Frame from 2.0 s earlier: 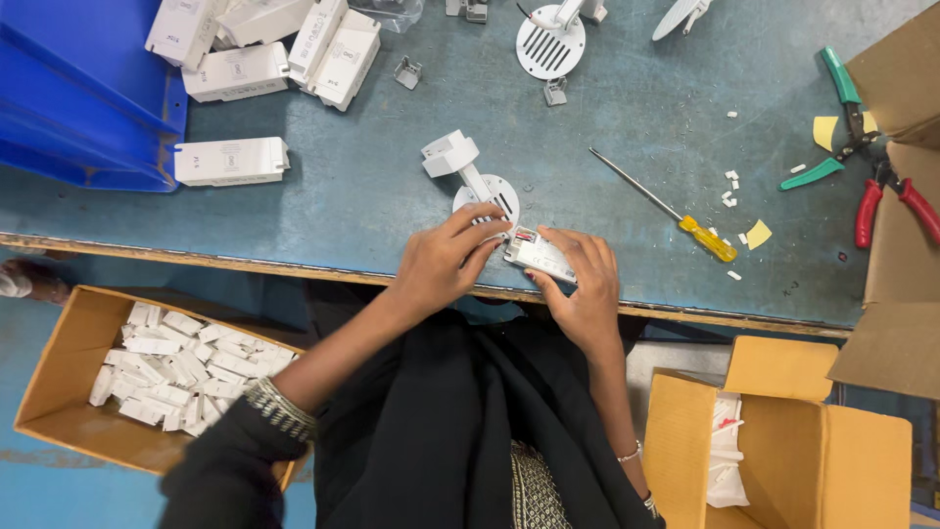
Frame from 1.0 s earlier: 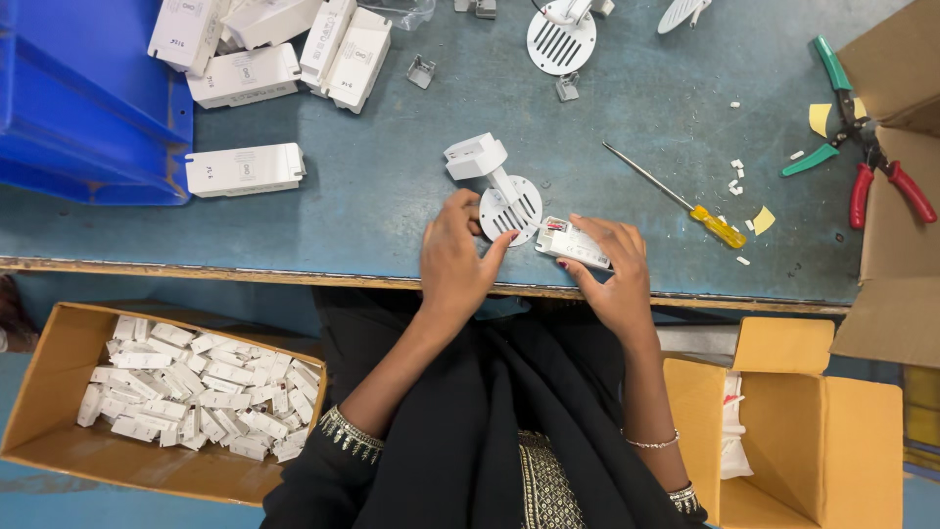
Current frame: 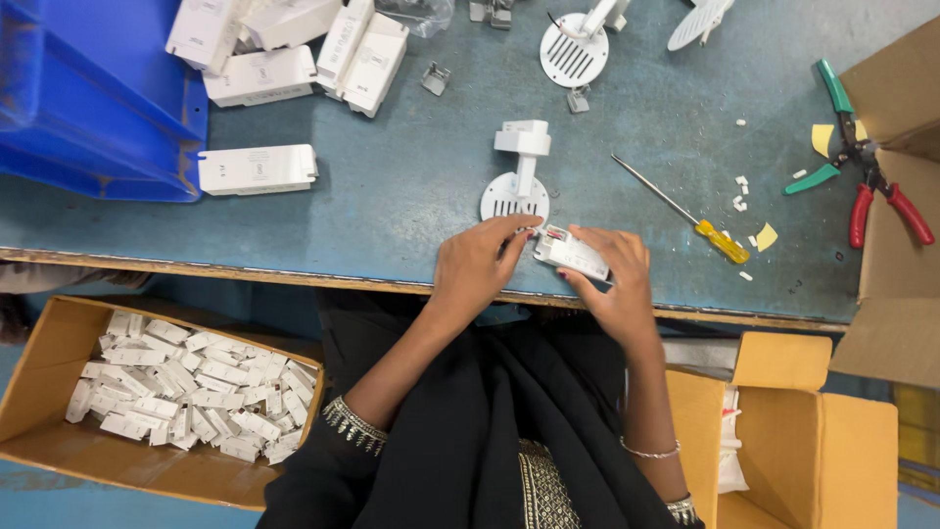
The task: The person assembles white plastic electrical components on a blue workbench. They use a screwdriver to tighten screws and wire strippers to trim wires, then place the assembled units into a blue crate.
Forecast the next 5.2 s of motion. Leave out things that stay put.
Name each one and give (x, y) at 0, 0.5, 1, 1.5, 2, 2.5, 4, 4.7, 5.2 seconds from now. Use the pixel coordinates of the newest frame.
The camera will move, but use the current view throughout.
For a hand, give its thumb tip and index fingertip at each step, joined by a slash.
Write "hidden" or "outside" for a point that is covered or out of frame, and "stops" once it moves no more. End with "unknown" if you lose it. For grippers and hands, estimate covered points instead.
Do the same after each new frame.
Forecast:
small grey plastic cap: hidden (496, 12) (505, 31) (617, 218) (620, 219) (561, 243) stops
small grey plastic cap: hidden hidden (496, 28) (518, 100) stops
left hand: (526, 237)/(534, 223) (527, 234)/(536, 218) (523, 235)/(533, 218) (524, 237)/(533, 222) (523, 237)/(536, 224) (521, 244)/(535, 229) (518, 241)/(521, 229) (549, 267)/(557, 221) (543, 254)/(555, 233)
right hand: (560, 275)/(574, 230) (553, 89)/(552, 63) (524, 53)/(517, 30) (617, 226)/(621, 209) (609, 231)/(611, 199) (548, 258)/(560, 228) (557, 259)/(566, 237) (553, 273)/(570, 231) (555, 268)/(573, 235)

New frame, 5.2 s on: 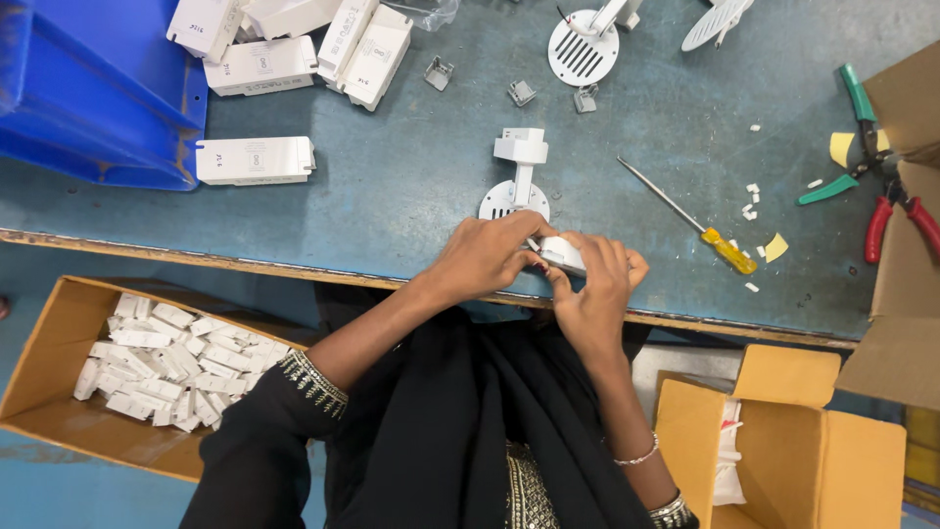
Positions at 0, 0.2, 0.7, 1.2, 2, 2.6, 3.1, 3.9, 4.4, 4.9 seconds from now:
white lamp mount with round slotted plate: (521, 179) (521, 179) (521, 179) (521, 179) (510, 183) outside hidden hidden hidden hidden
white rectangular LED driver: (566, 256) (568, 254) (565, 255) (563, 256) (577, 255) outside hidden hidden hidden hidden
left hand: (534, 251)/(546, 230) (538, 262)/(550, 233) (541, 264)/(546, 231) (540, 261)/(545, 238) (542, 267)/(547, 225) outside outside outside outside (672, 389)/(745, 367)
right hand: (546, 267)/(565, 233) (551, 272)/(567, 237) (552, 267)/(563, 237) (550, 270)/(561, 240) (621, 251)/(618, 231) (628, 240)/(615, 240) (613, 244)/(603, 244) (618, 243)/(610, 244) (609, 242)/(601, 244) (617, 231)/(611, 231)

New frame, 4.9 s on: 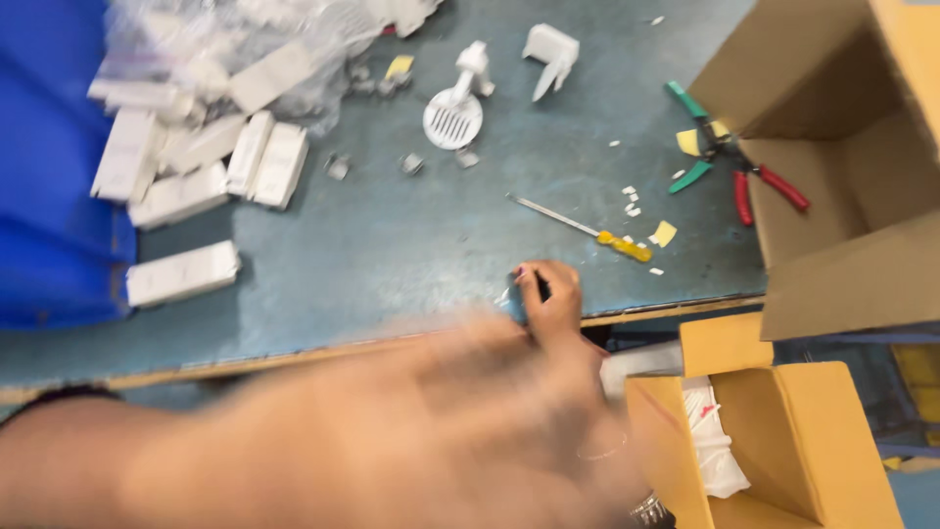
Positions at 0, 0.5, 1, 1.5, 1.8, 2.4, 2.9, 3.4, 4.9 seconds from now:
white lamp mount with round slotted plate: hidden outside outside (373, 108) (374, 239) (348, 236) (342, 239) (345, 247) (383, 207)
white rectangular LED driver: (280, 165) (280, 165) (280, 165) (280, 165) (280, 165) (275, 178) (285, 185) (451, 197) (513, 264)
left hand: (500, 372)/(542, 338) outside outside unknown
right hand: (523, 270)/(521, 272) (519, 249)/(521, 250) (514, 251)/(517, 255) (510, 261)/(514, 265) (502, 224)/(497, 229) (307, 183)/(255, 157) (311, 174)/(257, 159) (456, 222)/(467, 182) (447, 259)/(443, 252)

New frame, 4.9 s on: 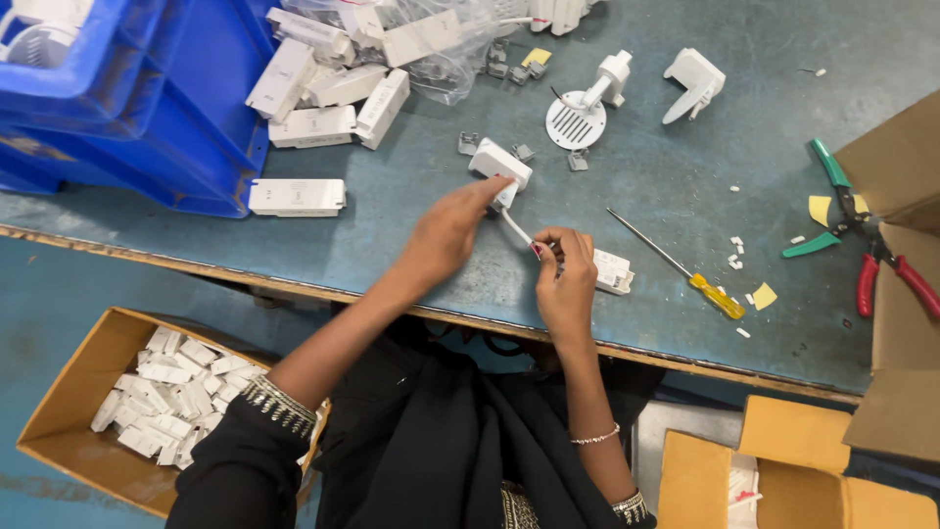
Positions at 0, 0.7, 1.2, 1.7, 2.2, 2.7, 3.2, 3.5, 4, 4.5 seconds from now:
white lamp mount with round slotted plate: (499, 176) (518, 168) (529, 184) (536, 206) (543, 211) (539, 214) (537, 225) stops
white rectangular LED driver: (605, 270) (605, 270) (605, 270) (605, 270) (578, 289) (584, 291) (580, 299) stops
yellow-handled screwdriver: (689, 275) (689, 275) (689, 275) (689, 275) (689, 275) (689, 275) (696, 284) (739, 269) (782, 310) (695, 296)
left hand: (481, 211)/(510, 171) (499, 235)/(497, 199) (525, 244)/(528, 232) (537, 243)/(542, 244) (540, 256)/(542, 248) (538, 265)/(539, 259) (538, 278)/(538, 274) stops
right hand: (540, 244)/(540, 235) (541, 240)/(540, 227) (546, 242)/(546, 234) (551, 247)/(552, 236) (571, 274)/(585, 261) (575, 308)/(586, 266) (724, 314)/(734, 294) (781, 298)/(801, 288) outside/(881, 345) (817, 278)/(719, 323)

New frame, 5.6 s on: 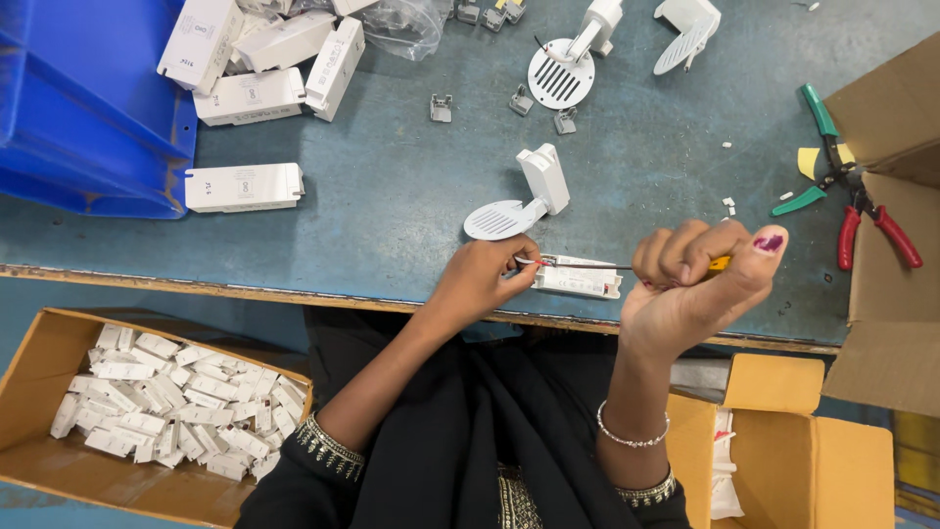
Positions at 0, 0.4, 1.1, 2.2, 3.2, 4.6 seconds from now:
yellow-handled screwdriver: (646, 267) (653, 272) (663, 298) (641, 286) (640, 275) (628, 273)
right hand: (779, 248)/(694, 285) (790, 253)/(706, 285) (799, 284)/(711, 304) (729, 241)/(680, 285) (733, 206)/(685, 263) (722, 213)/(680, 266)

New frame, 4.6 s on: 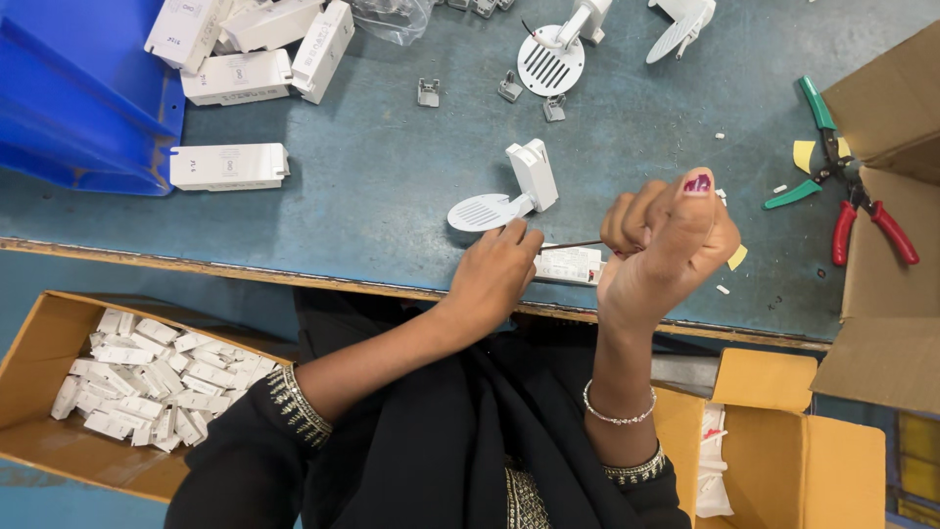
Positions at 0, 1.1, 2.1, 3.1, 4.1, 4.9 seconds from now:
small grey plastic cap: (427, 93) (427, 93) (427, 93) (427, 93) (400, 113) (645, 259)
yellow-handled screwdriver: (609, 241) (626, 237) (667, 252) (701, 213) (688, 224) (688, 224)
left hand: (529, 263)/(532, 247) (534, 252)/(527, 247) (531, 263)/(534, 250) outside outside (484, 349)/(521, 339)
right hand: (704, 184)/(665, 241) (719, 182)/(669, 243) (780, 225)/(722, 258) (727, 236)/(737, 227) (398, 123)/(401, 102) (638, 267)/(647, 240)

